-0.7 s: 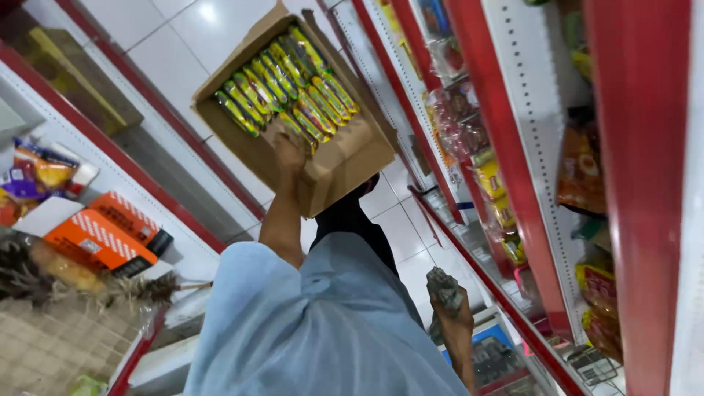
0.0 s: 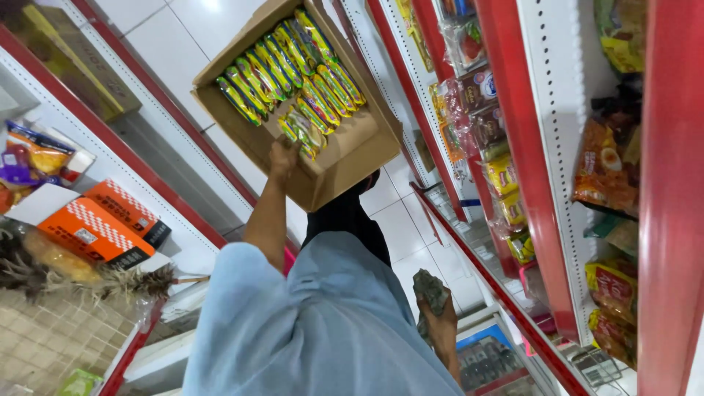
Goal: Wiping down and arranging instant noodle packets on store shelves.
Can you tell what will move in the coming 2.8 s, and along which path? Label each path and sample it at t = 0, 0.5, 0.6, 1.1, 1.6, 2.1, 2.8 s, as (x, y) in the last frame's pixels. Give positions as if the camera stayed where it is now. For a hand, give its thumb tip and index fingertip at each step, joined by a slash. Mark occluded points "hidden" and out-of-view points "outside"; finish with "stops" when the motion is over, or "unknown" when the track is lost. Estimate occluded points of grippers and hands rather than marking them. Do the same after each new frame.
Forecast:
yellow-green instant noodle packet: (296, 136) (459, 244) (499, 271) (564, 334) (544, 372) (541, 384) outside
grey-green cleaning cloth: (429, 295) (480, 285) (505, 318) outside outside outside outside
left hand: (301, 140)/(294, 135) (434, 244)/(449, 228) (471, 275)/(489, 255) (590, 335)/(576, 292) (593, 338)/(588, 359) (596, 349)/(583, 369) (625, 376)/(611, 392)
right hand: (419, 298)/(435, 285) (494, 294)/(487, 279) (503, 313)/(520, 293) outside outside outside outside

